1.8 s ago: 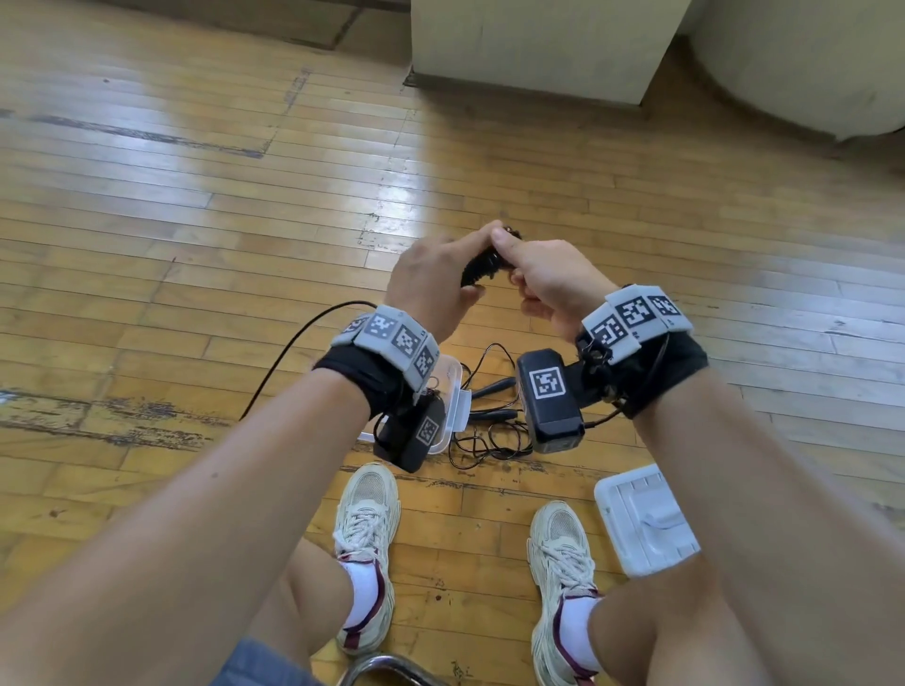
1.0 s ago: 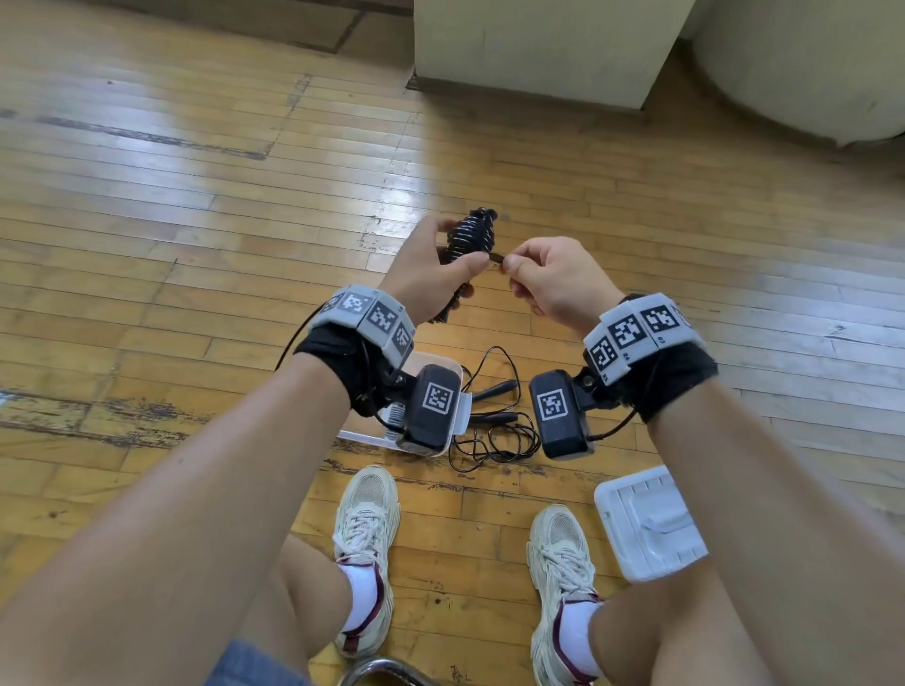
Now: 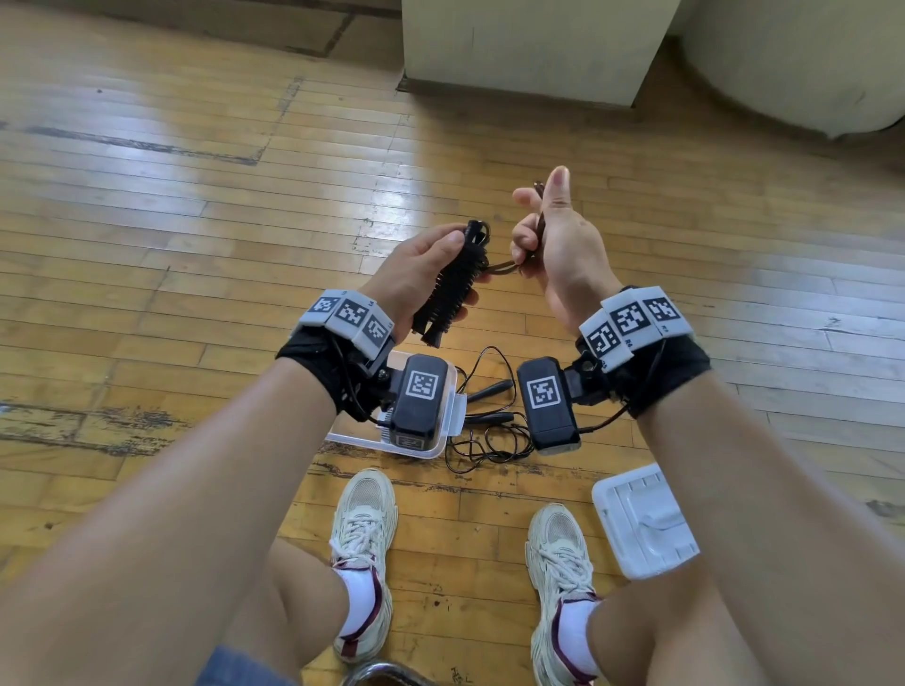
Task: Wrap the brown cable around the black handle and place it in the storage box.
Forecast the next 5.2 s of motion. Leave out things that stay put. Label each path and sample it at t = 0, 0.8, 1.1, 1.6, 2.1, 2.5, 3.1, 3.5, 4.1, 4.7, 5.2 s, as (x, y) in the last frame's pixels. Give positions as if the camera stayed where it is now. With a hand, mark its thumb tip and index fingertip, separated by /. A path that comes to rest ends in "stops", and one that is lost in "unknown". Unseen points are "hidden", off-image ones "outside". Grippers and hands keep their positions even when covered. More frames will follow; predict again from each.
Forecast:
black handles wrapped in brown cable: (452, 283) (460, 284) (460, 281) (452, 283) (454, 296) (461, 308) (490, 337) (470, 312) (476, 295) (465, 258) (469, 270)
left hand: (460, 238)/(475, 241) (466, 233)/(488, 243) (465, 230)/(488, 235) (456, 231)/(483, 242) (476, 251)/(493, 260) (483, 300)/(489, 304) (502, 341)/(512, 341) (516, 310)/(500, 310) (495, 243)/(521, 248) (490, 267)/(475, 242) (493, 255)/(485, 232)
right hand: (552, 174)/(508, 201) (517, 222)/(510, 226) (508, 232)/(502, 230) (503, 250)/(495, 235) (491, 253)/(480, 235) (476, 283)/(480, 283) (512, 268)/(514, 270) (528, 270)/(504, 274) (518, 262)/(502, 283) (511, 264)/(506, 280) (501, 276)/(490, 267)

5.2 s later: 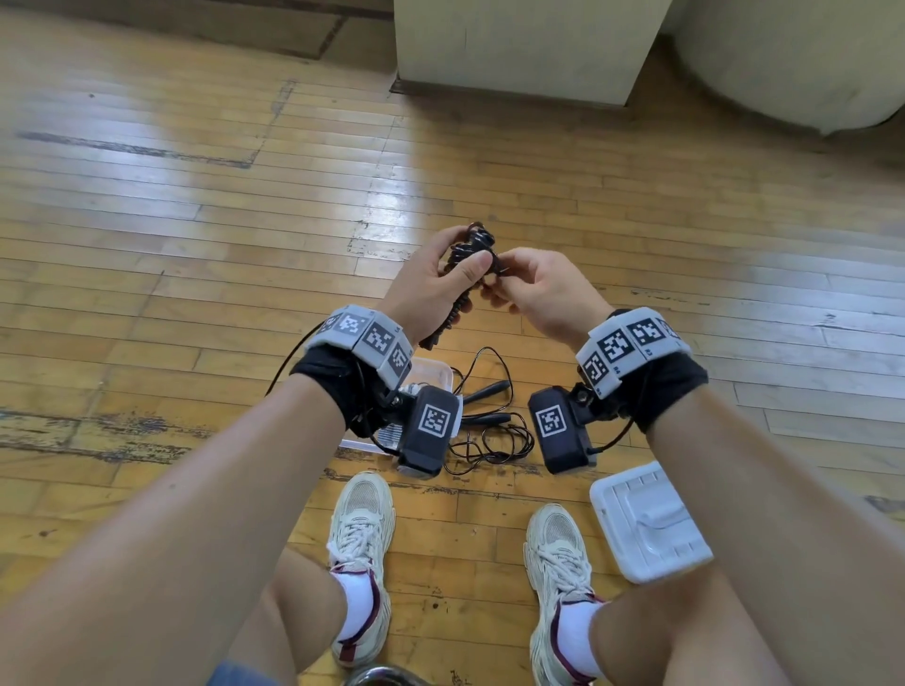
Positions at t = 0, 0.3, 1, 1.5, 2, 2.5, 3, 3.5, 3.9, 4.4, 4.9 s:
black handles wrapped in brown cable: (461, 272) (454, 281) (462, 297) (461, 300) (456, 298) (461, 307) (445, 295) (434, 288) (422, 281) (409, 300) (377, 335)
left hand: (484, 256)/(476, 233) (477, 250)/(473, 242) (475, 251)/(491, 273) (477, 250)/(484, 276) (466, 249)/(482, 275) (473, 254)/(486, 288) (451, 241)/(459, 260) (434, 231)/(444, 258) (409, 226)/(432, 254) (416, 262)/(406, 263) (376, 297)/(366, 295)
right hand: (492, 277)/(482, 269) (489, 279)/(485, 268) (507, 248)/(512, 242) (497, 257)/(493, 252) (490, 272)/(489, 245) (496, 269)/(487, 263) (479, 273)/(477, 272) (455, 283)/(459, 260) (449, 288)/(452, 257) (403, 309)/(425, 269) (368, 346)/(373, 318)

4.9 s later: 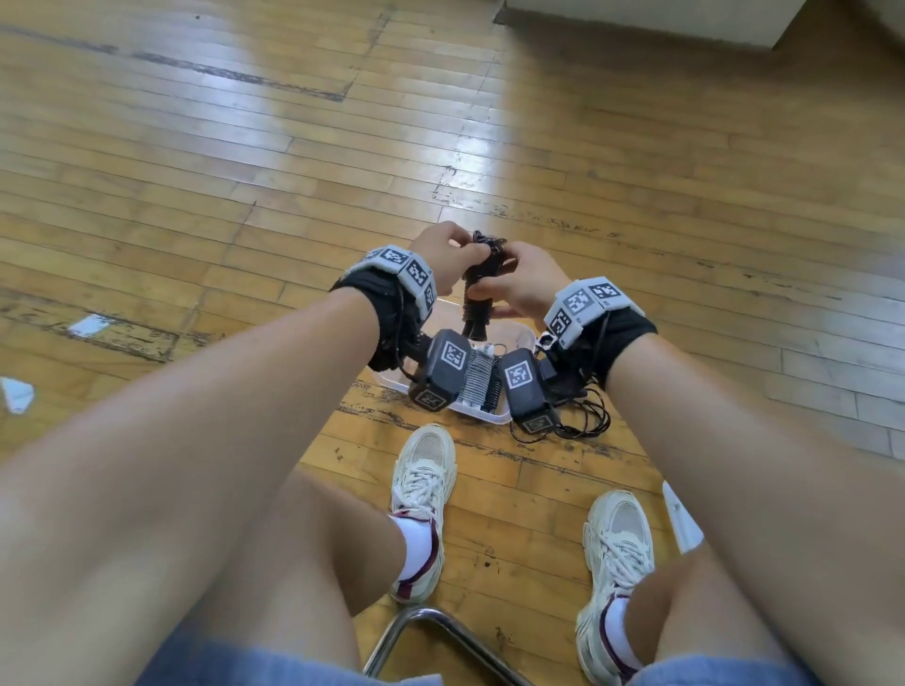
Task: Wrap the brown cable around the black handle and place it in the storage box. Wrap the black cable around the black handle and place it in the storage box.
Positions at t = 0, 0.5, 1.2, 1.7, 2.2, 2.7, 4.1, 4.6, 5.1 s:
black handles wrapped in brown cable: (481, 286) (456, 318) (441, 367) (443, 376) (446, 381) hidden (432, 364) stops
black handles with black cable: (577, 410) (577, 410) (577, 410) (577, 410) (577, 410) (577, 363) (602, 374) (599, 382) (665, 349)
left hand: (485, 244)/(472, 241) (467, 309)/(452, 287) (450, 353)/(437, 336) (449, 368)/(436, 357) (457, 362)/(448, 337) (531, 344)/(522, 334) (549, 377)/(545, 362) (551, 395)/(544, 393) (589, 371)/(592, 358)
right hand: (472, 296)/(480, 267) (453, 326)/(469, 302) (472, 365)/(479, 356) (476, 367)/(482, 345) (472, 366)/(481, 342) (571, 364)/(570, 357) (586, 405)/(586, 396) (570, 406)/(576, 394) (622, 334)/(625, 332)

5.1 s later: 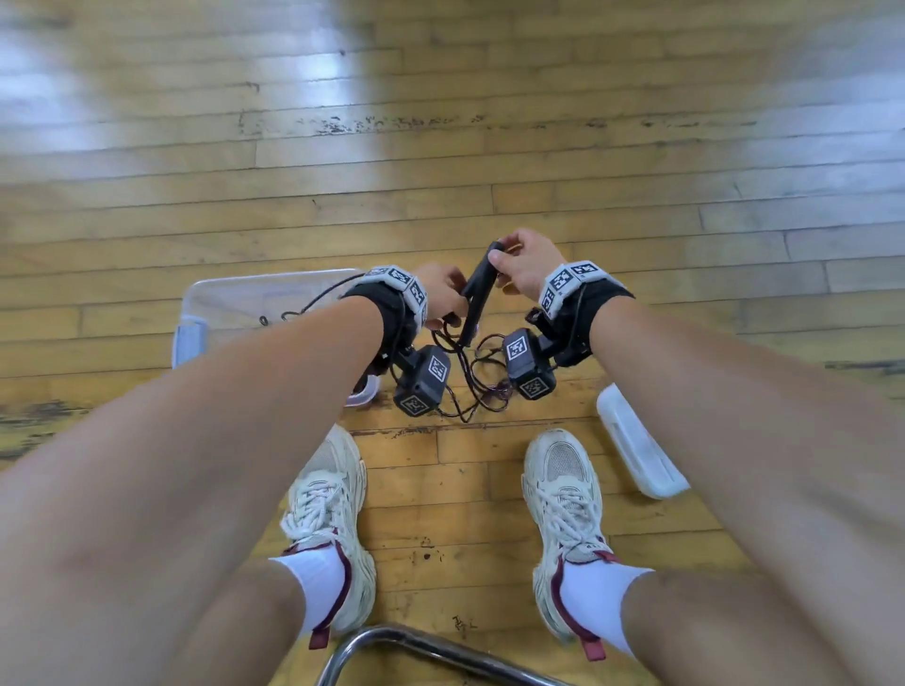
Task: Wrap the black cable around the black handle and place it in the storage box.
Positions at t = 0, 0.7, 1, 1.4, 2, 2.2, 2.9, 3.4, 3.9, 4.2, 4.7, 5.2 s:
black handles with black cable: (479, 287) (429, 121) (371, 95) (387, 78) (418, 152) (443, 131) (424, 154) (244, 127) (314, 106) (336, 105) (348, 129) (356, 122)
left hand: (466, 311)/(466, 292) (474, 196)/(463, 175) (431, 166)/(440, 162) (396, 113)/(430, 147) (412, 212)/(394, 197) (424, 244)/(381, 113) (410, 173)/(407, 169) (261, 130)/(280, 181) (342, 24)/(366, 60) (384, 48)/(392, 77) (389, 142)/(348, 182) (381, 168)/(366, 185)
right hand: (492, 250)/(497, 246) (442, 80)/(419, 29) (407, 241)/(394, 152) (414, 146)/(403, 182) (451, 229)/(448, 222) (468, 194)/(464, 200) (441, 127)/(470, 83) (628, 137)/(628, 138) (504, 230)/(512, 126) (377, 143)/(393, 87) (446, 42)/(421, 89) (500, 4)/(459, 79)

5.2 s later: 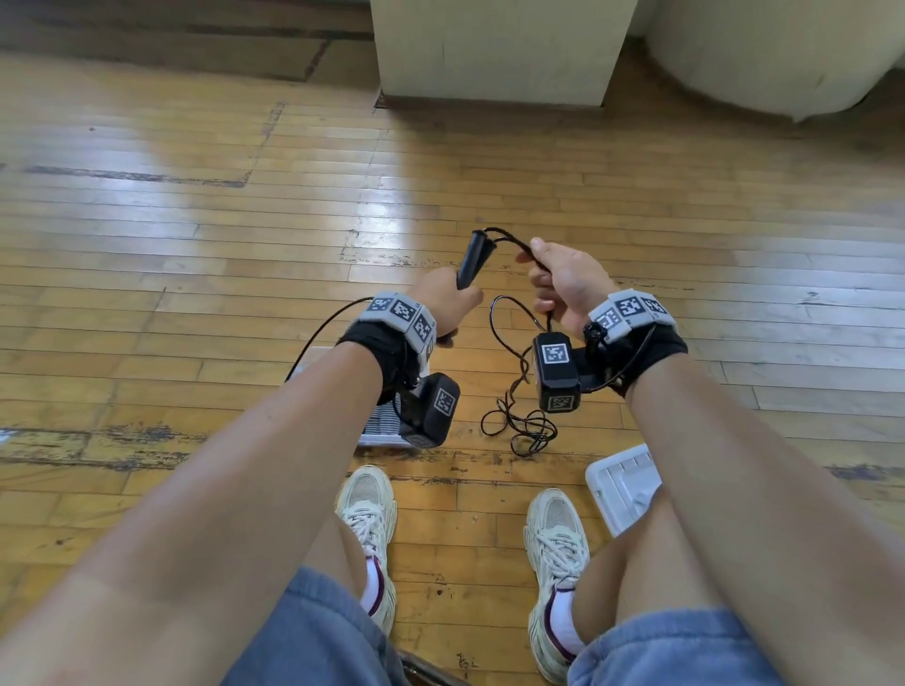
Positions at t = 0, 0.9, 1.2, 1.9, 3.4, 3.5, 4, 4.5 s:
black handles with black cable: (470, 272) (477, 257) (494, 281) (484, 312) (467, 295) (463, 291) (472, 299) (491, 337)
left hand: (479, 290)/(468, 297) (489, 241)/(510, 256) (487, 267)/(461, 246) (479, 307)/(464, 313) (468, 311)/(454, 286) (464, 308)/(450, 286) (470, 313)/(467, 287) (478, 340)/(494, 326)
right hand: (535, 242)/(518, 263) (463, 310)/(472, 297) (498, 338)/(508, 320) (483, 310)/(500, 295) (501, 299)/(488, 311) (503, 309)/(491, 318) (507, 308)/(495, 310) (503, 321)/(510, 338)

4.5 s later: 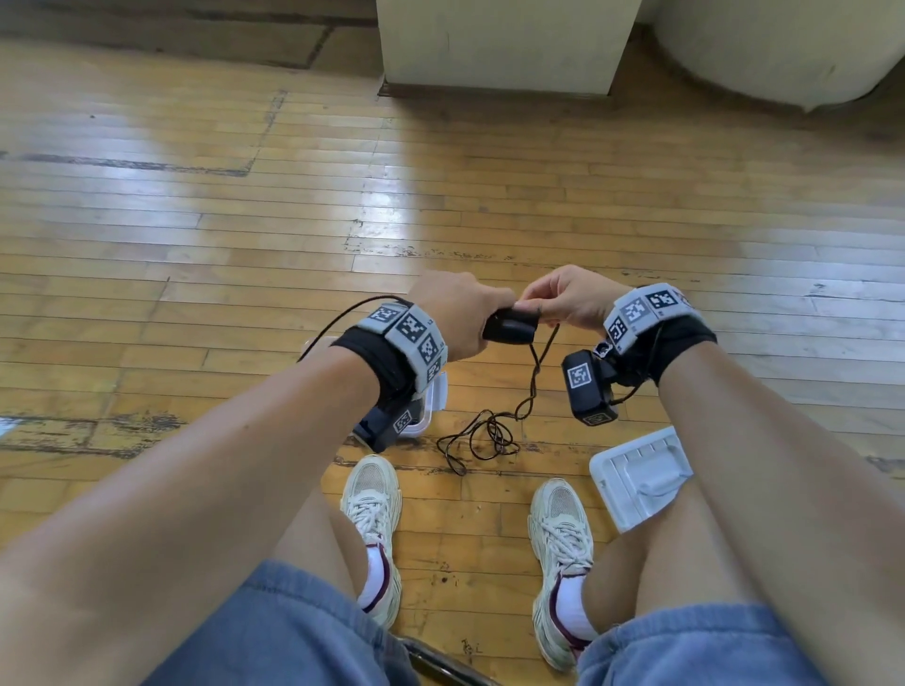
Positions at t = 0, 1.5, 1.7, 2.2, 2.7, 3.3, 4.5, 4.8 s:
black handles with black cable: (501, 325) (473, 277) (467, 290) (490, 277) (481, 260) (485, 265) (471, 298) (485, 298)
left hand: (487, 329)/(503, 315) (486, 315)/(479, 299) (498, 321)/(489, 312) (479, 298)/(476, 255) (456, 273)/(455, 256) (466, 281)/(467, 257) (456, 315)/(456, 293) (469, 312)/(473, 299)
right hand: (512, 309)/(520, 327) (497, 268)/(492, 223) (493, 260)/(477, 251) (505, 247)/(503, 252) (521, 255)/(517, 272) (533, 263)/(525, 288) (495, 263)/(494, 284) (551, 260)/(534, 261)

